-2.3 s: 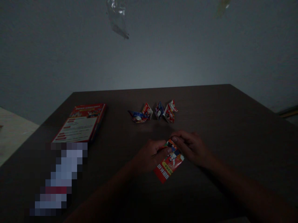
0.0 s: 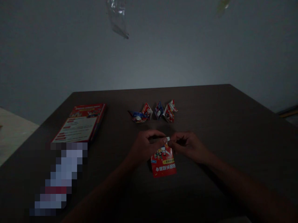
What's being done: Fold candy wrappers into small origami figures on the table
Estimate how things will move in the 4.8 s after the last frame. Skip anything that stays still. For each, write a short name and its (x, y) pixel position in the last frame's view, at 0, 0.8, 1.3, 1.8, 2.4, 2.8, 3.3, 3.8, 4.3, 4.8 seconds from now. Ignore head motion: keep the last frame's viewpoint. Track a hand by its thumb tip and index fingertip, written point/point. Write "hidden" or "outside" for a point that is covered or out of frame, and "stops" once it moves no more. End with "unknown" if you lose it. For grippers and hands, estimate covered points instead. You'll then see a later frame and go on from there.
red and white printed paper: (163, 159) (160, 142) (165, 140) (168, 141) (172, 146) (171, 146) (164, 141) (163, 137) (165, 137) (166, 132)
left hand: (166, 140)/(166, 140) (152, 127)/(150, 129) (149, 131)/(151, 129) (153, 134)/(155, 130) (159, 139)/(158, 137) (160, 144)/(157, 142) (157, 139)/(154, 139) (154, 136)/(152, 138) (156, 147)/(160, 143) (156, 144)/(157, 140)
right hand: (168, 144)/(171, 148) (173, 135)/(176, 141) (175, 133)/(177, 137) (177, 132)/(177, 135) (176, 131)/(176, 133) (177, 128)/(177, 131) (171, 156)/(168, 139) (169, 151)/(165, 149) (171, 148)/(165, 146) (171, 141)/(168, 143)

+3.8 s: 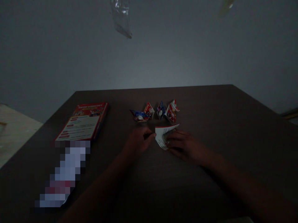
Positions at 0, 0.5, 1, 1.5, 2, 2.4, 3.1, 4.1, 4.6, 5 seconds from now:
red and white printed paper: (165, 136) (167, 137) (168, 132) (168, 137) (166, 133) (165, 133) (168, 130) stops
left hand: (156, 135)/(153, 137) (158, 146)/(162, 142) (158, 143)/(159, 140) (162, 144)/(156, 144) (159, 140)/(156, 142) (158, 141)/(155, 143) (171, 152)/(170, 141) (171, 152)/(166, 140) stops
right hand: (171, 150)/(167, 149) (173, 148)/(167, 146) (173, 141)/(170, 143) (172, 140)/(172, 146) (171, 137)/(172, 142) (171, 136)/(173, 141) (173, 134)/(173, 139) (173, 134)/(176, 139) stops

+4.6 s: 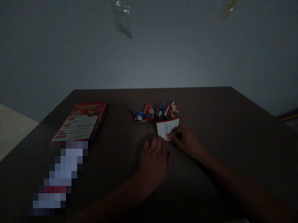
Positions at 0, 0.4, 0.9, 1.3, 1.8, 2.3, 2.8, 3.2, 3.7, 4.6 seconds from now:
left hand: (171, 154)/(165, 141) (171, 154)/(165, 143) (170, 153)/(162, 141) (171, 153)/(163, 140) (170, 154)/(162, 140) (170, 153)/(163, 141) (170, 154)/(164, 143) (171, 155)/(167, 144) (171, 154)/(167, 145) (176, 161)/(172, 145)

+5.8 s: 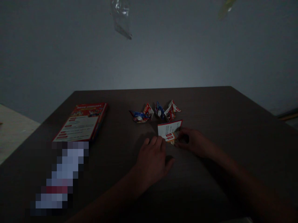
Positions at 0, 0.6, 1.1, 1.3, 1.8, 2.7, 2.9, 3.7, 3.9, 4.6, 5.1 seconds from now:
red and white printed paper: (170, 133) (171, 133) (170, 133) (170, 132) (170, 132) (172, 133) (172, 134) (174, 135) (171, 134) (172, 138) (172, 150)
left hand: (174, 158)/(167, 143) (173, 159)/(169, 143) (176, 160)/(177, 145) (180, 164)/(179, 149) (180, 166)/(178, 150) (176, 165)/(171, 146) (177, 165)/(171, 146) (174, 159)/(170, 146) (165, 146)/(163, 144) (155, 139)/(159, 132) (161, 144)/(163, 138)
right hand: (177, 144)/(179, 141) (181, 147)/(182, 143) (176, 141)/(179, 141) (172, 139)/(178, 141) (170, 140)/(177, 141) (178, 144)/(184, 144) (180, 145)/(187, 145) (181, 133)/(180, 130) (181, 132)/(182, 135) (182, 137)/(180, 134) (180, 141)/(176, 140)

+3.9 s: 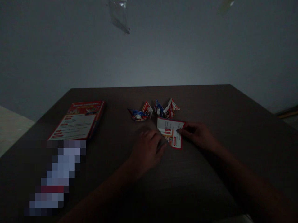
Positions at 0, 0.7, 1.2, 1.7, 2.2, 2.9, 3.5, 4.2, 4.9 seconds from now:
red and white printed paper: (170, 132) (171, 137) (171, 149) (171, 151) (171, 147) (169, 141) (168, 139) stops
left hand: (164, 145)/(161, 142) (154, 138)/(158, 131) (160, 142)/(162, 136) (162, 151)/(164, 147) (158, 154)/(164, 149) (161, 148)/(159, 144) (160, 146)/(156, 146) stops
right hand: (180, 131)/(181, 133) (181, 136)/(179, 132) (180, 139)/(175, 139) (180, 146)/(174, 147) (181, 153)/(172, 150) (176, 149)/(169, 139) (170, 144)/(172, 142) stops

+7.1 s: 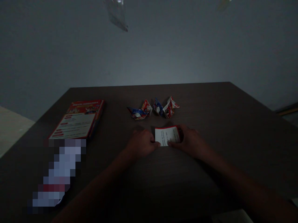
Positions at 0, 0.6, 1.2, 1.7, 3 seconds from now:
red and white printed paper: (167, 136) (167, 137) (168, 136) (166, 135) (163, 126)
left hand: (159, 144)/(154, 148) (158, 145)/(153, 149) (153, 145)/(149, 148) (160, 143)/(155, 137) (159, 133)/(161, 133)
right hand: (171, 143)/(174, 131) (177, 144)/(176, 133) (182, 142)/(180, 134) (179, 141)/(180, 134) (172, 129)/(171, 129)

